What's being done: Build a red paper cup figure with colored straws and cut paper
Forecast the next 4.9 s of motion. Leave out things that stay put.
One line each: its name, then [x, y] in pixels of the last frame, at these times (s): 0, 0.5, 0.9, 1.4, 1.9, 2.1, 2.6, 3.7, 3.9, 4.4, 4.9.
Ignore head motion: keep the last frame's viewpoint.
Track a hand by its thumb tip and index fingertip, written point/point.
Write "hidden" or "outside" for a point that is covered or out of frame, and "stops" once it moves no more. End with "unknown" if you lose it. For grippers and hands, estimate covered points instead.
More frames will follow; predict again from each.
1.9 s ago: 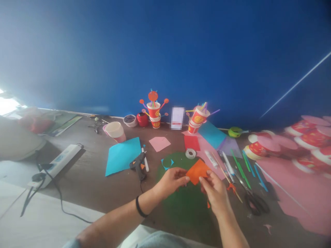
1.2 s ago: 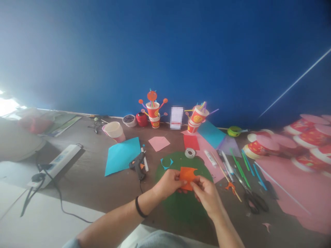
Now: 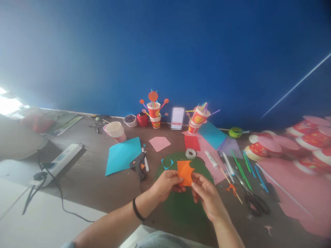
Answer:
orange paper sheet: [185, 173] [186, 174] [185, 182] [185, 176] [183, 171] [182, 171] [181, 172] [185, 178] [182, 174] [185, 172] [187, 171]
left hand: [186, 179]/[186, 180] [189, 183]/[187, 181] [187, 182]/[186, 181] [188, 182]/[187, 182] [185, 177]/[186, 178] [184, 177]/[186, 178] [188, 183]/[189, 183] [189, 187]/[190, 184] [187, 185]/[189, 182] [189, 187]/[189, 183] [184, 179]/[185, 184]
right hand: [192, 181]/[190, 175] [190, 179]/[191, 181] [189, 181]/[190, 182] [190, 182]/[191, 181] [189, 182]/[190, 175] [190, 184]/[189, 179] [189, 186]/[188, 188] [189, 182]/[191, 183] [192, 181]/[191, 179] [190, 181]/[192, 187] [189, 182]/[191, 189]

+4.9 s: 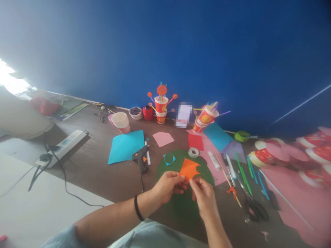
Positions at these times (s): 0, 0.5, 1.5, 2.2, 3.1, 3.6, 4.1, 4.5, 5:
orange paper sheet: [189, 169] [190, 168] [190, 169] [190, 162] [194, 157] [195, 158] [193, 158] stops
black-handled scissors: [251, 204] [251, 204] [251, 204] [250, 200] [223, 196] [201, 193] [199, 192] stops
left hand: [186, 176]/[187, 181] [187, 174]/[187, 180] [187, 176]/[186, 180] [186, 168]/[184, 171] [192, 168]/[193, 168] [193, 170]/[194, 172] unknown
right hand: [190, 179]/[191, 186] [192, 178]/[192, 189] [190, 179]/[192, 188] [253, 204]/[254, 204] unknown

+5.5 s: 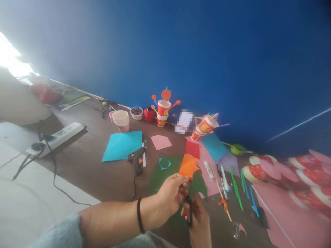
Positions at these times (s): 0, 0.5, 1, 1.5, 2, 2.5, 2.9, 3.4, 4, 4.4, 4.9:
orange paper sheet: [189, 166] [188, 166] [192, 171] [194, 174] [194, 176] [195, 177] [195, 177] [196, 179] [197, 177] [198, 181] [198, 187]
black-handled scissors: [189, 201] [188, 200] [195, 205] [196, 207] [195, 208] [196, 208] [196, 208] [197, 206] [198, 204] [199, 204] [200, 207]
left hand: [188, 177]/[185, 180] [188, 178]/[184, 180] [190, 182]/[183, 177] [188, 183]/[182, 179] [186, 181]/[181, 182] [185, 180]/[181, 182] [187, 179]/[182, 182] stops
right hand: [185, 202]/[185, 210] [182, 201]/[183, 208] [191, 209]/[193, 215] [190, 212]/[194, 217] [192, 213]/[194, 217] [188, 214]/[197, 219] [191, 213]/[198, 219] [195, 211]/[200, 217] [191, 208]/[201, 213] [195, 208]/[199, 213] unknown

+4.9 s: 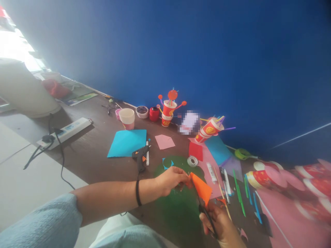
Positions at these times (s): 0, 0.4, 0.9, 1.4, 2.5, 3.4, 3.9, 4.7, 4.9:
black-handled scissors: [203, 208] [204, 210] hidden hidden [204, 207] [204, 208] [207, 207] [211, 207] [212, 208]
left hand: [191, 179]/[189, 182] [190, 178]/[189, 181] [192, 181]/[188, 182] [192, 178]/[187, 180] [194, 179]/[190, 179] [196, 179]/[192, 180] [194, 180]/[191, 181] [200, 175]/[196, 176] [201, 174]/[198, 176]

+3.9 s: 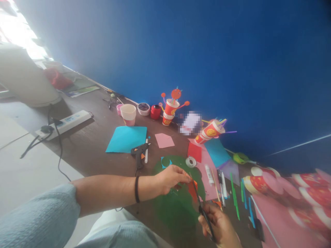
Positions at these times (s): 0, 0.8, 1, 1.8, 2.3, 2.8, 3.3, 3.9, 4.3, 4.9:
black-handled scissors: [203, 209] [207, 209] [208, 210] [202, 202] [200, 206] [200, 207] [199, 206] [198, 207] stops
small orange paper cutout: hidden hidden hidden [196, 173] [190, 169] [190, 168] [189, 168] [189, 169] [188, 169] [188, 176]
left hand: [192, 180]/[189, 182] [198, 176]/[194, 177] [200, 176]/[196, 177] [195, 172]/[195, 173] [189, 167]/[190, 169] [187, 168]/[189, 168] [187, 168]/[189, 169] [186, 168]/[188, 169] [185, 168]/[187, 169] [189, 173]/[188, 177]

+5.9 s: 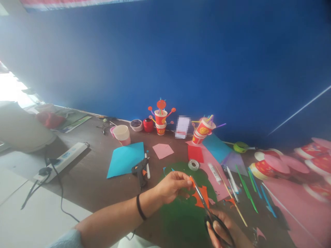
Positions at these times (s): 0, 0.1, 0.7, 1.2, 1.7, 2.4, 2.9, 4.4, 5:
black-handled scissors: [209, 214] [209, 213] [212, 213] [212, 219] [212, 218] [209, 218] [207, 218] [212, 220] [216, 219]
small orange paper cutout: [192, 180] [192, 181] [192, 184] [192, 187] stops
right hand: [216, 222]/[208, 233] [216, 223]/[209, 234] [216, 223]/[212, 231] [211, 229]/[213, 230] [212, 227]/[213, 231] [208, 225]/[210, 228] [203, 221]/[206, 227] [205, 226]/[214, 232] [206, 228]/[220, 231]

